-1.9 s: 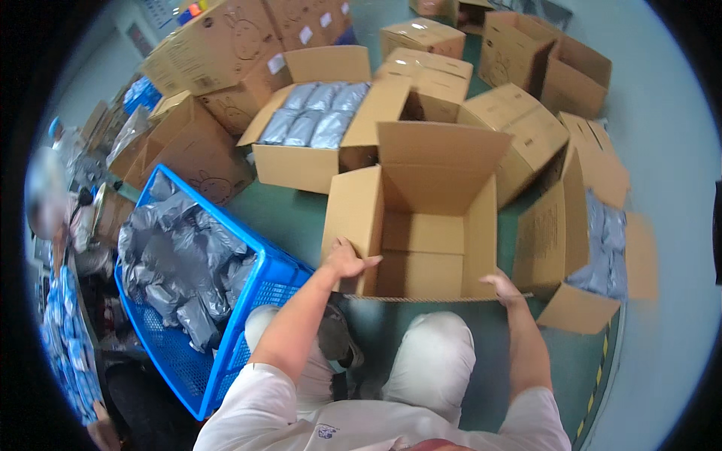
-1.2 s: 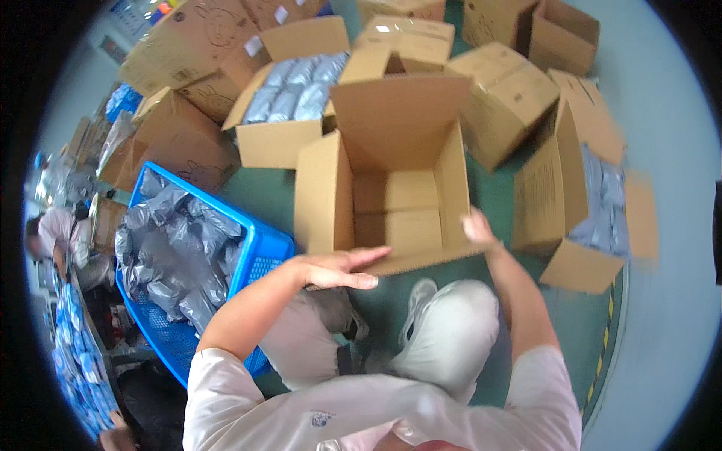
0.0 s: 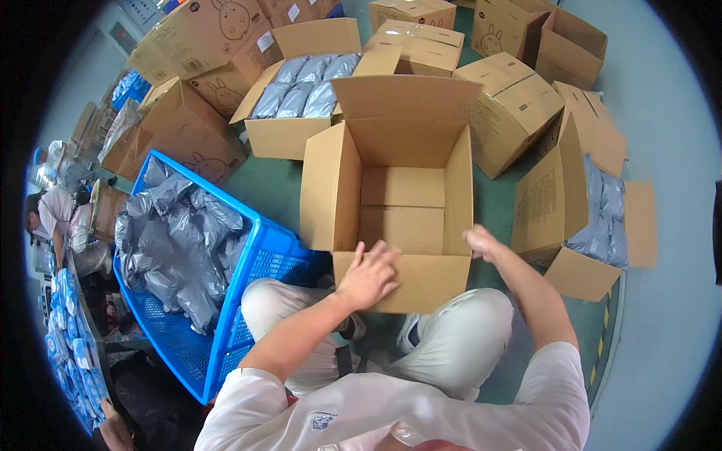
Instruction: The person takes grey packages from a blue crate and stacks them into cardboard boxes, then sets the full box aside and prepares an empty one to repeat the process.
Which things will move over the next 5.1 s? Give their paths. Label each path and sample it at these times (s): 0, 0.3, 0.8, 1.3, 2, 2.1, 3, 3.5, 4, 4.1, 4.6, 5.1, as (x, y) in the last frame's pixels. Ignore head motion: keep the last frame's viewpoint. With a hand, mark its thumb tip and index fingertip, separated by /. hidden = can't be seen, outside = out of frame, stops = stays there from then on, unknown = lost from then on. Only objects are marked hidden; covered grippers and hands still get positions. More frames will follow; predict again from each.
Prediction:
open cardboard box: (403, 194) (410, 199) (477, 210) (409, 224) (379, 226) (382, 220) (362, 220) stops
grey plastic package: hidden hidden hidden hidden hidden hidden (186, 267) (398, 156) (426, 190) (425, 194) (411, 226) (402, 204)
grey plastic package: hidden hidden hidden hidden hidden hidden (228, 266) (249, 249) (267, 265) (253, 256) (280, 213) (381, 213)
left hand: (391, 288)/(394, 258) (381, 276)/(386, 260) (432, 257)/(432, 255) (344, 248)/(341, 245) (275, 233)/(278, 224) (229, 236)/(227, 229) (189, 274)/(182, 275) (236, 255)/(227, 252) (259, 246)/(240, 260) (245, 238)/(241, 246) (275, 230)/(277, 209) (394, 227)/(372, 221)
right hand: (463, 237)/(457, 238) (464, 254)/(457, 255) (485, 281)/(477, 285) (472, 188)/(493, 162) (442, 201)/(454, 199) (446, 200)/(461, 192) (306, 208)/(303, 183) (415, 161)/(404, 161) (439, 202)/(441, 200) (432, 205)/(433, 200) (404, 229)/(422, 216) (397, 226)/(406, 206)

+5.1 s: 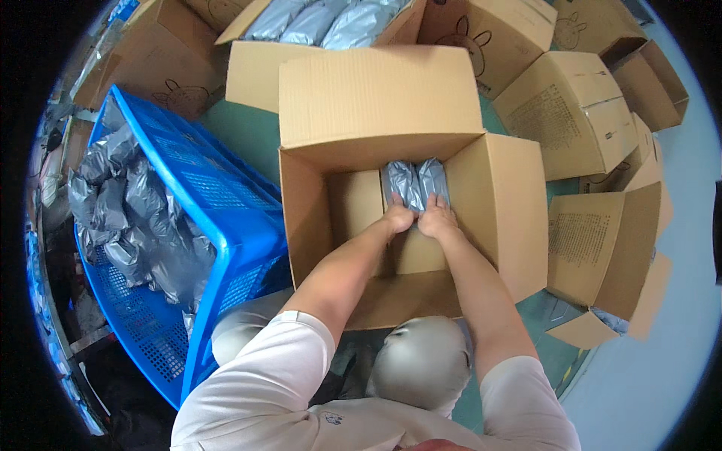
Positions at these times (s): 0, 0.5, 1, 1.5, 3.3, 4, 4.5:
grey plastic package: (433, 186) (423, 169) (438, 189) stops
grey plastic package: hidden (214, 225) (244, 208) (175, 242) (397, 208) (381, 203) (370, 199)
grey plastic package: hidden hidden hidden hidden (352, 219) (341, 202) (341, 202)
left hand: (417, 215)/(391, 195) (446, 154)/(446, 136) (251, 186)/(227, 203) (171, 241)/(174, 209) (369, 202)/(326, 168) (415, 201)/(405, 182) (133, 179)/(120, 214)
right hand: (422, 216)/(438, 192) (412, 212)/(416, 195) (446, 260)/(449, 238) (314, 301)/(320, 241) (386, 213)/(420, 195) (397, 226)/(395, 215) (465, 243)/(465, 233)

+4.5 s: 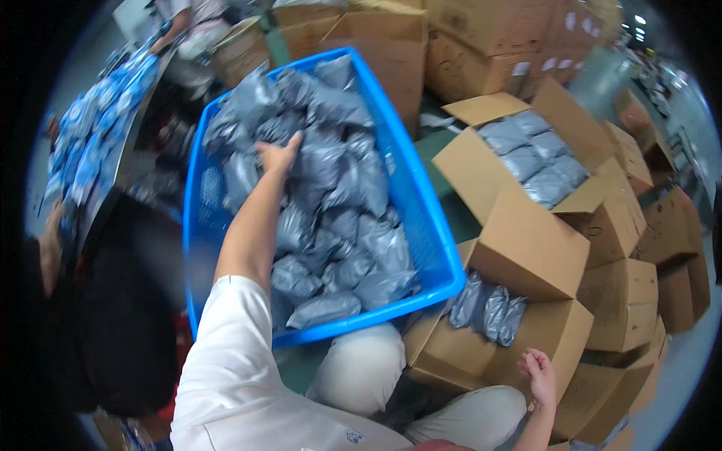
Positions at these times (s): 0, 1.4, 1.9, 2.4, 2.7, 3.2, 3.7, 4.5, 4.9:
grey plastic package: (276, 152) (579, 383) (507, 359) (490, 349) (491, 356) stops
grey plastic package: hidden (352, 230) (398, 217) (480, 344) (468, 352) (475, 350) stops
grey plastic package: hidden hidden hidden hidden hidden hidden (316, 167) (553, 292) (582, 382)
grey plastic package: hidden hidden hidden hidden hidden hidden (339, 250) (358, 249) (367, 208)
left hand: (307, 136)/(263, 146) (372, 236)/(339, 235) (386, 233)/(381, 197) (491, 351)/(480, 318) (464, 362)/(466, 335) (533, 329)/(531, 318) (337, 153)/(315, 170) (369, 247)/(386, 218) (347, 256)/(362, 242)
right hand: (532, 357)/(531, 352) (567, 396)/(587, 386) (507, 356)/(524, 345) (485, 351)/(508, 341) (473, 368)/(495, 352) (486, 357)/(493, 353) (538, 377)/(535, 375) (567, 319)/(562, 295) (585, 395)/(587, 383)

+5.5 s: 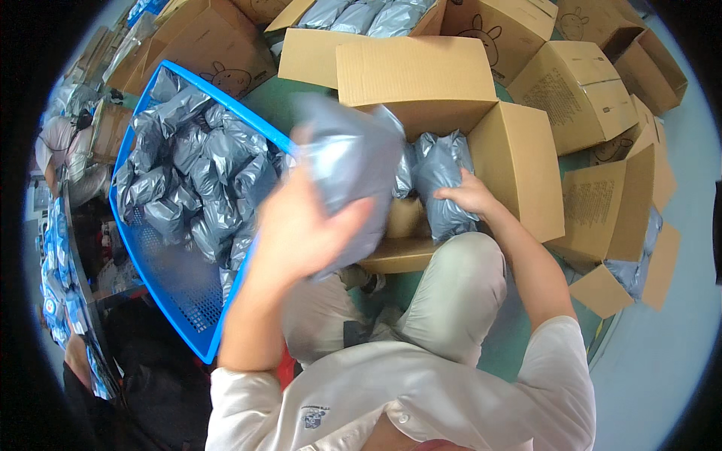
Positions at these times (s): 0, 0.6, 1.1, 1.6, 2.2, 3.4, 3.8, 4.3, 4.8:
grey plastic package: (443, 184) (414, 214) stops
grey plastic package: (344, 180) (386, 211) (388, 209) (391, 219) stops
grey plastic package: hidden hidden hidden (245, 190) (240, 185) (496, 172) (474, 147) (468, 157) (465, 154)
grey plastic package: hidden hidden hidden hidden hidden (266, 186) (218, 180) (433, 150) (440, 158)
left hand: (357, 206)/(319, 144) (398, 225)/(377, 202) (394, 224)/(390, 218) (218, 127)/(224, 133) (292, 186)/(258, 168) (266, 209)/(250, 184) (213, 208)/(201, 179) (446, 172)/(429, 155) (270, 122)/(274, 116)
right hand: (440, 195)/(458, 172) (403, 219)/(425, 197) (417, 244)/(419, 216) (491, 195)/(491, 188) (467, 198)/(471, 181) (501, 191)/(528, 169) (472, 172)/(500, 148) (449, 197)/(457, 171) (470, 187)/(475, 176)

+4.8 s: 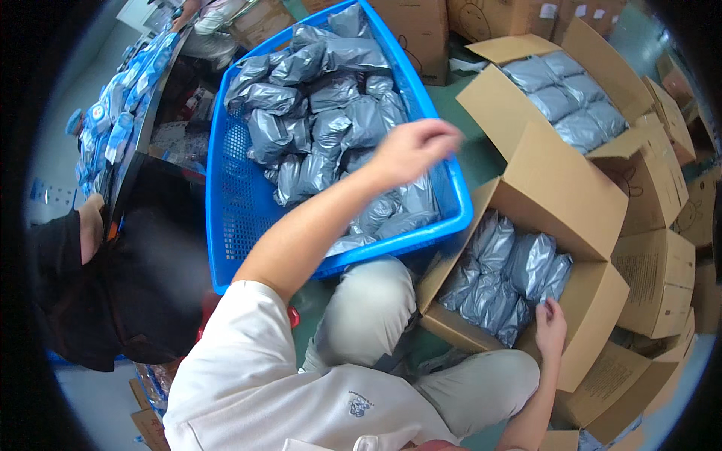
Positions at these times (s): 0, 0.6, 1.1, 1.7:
grey plastic package: (417, 196) (415, 193) (409, 195) (429, 109)
left hand: (449, 149)/(451, 144) (429, 190)/(394, 177) (421, 216)/(402, 193) (331, 154)/(364, 157)
right hand: (540, 307)/(548, 300) (561, 325)/(566, 318) (548, 276)/(553, 267) (428, 173)/(497, 107)

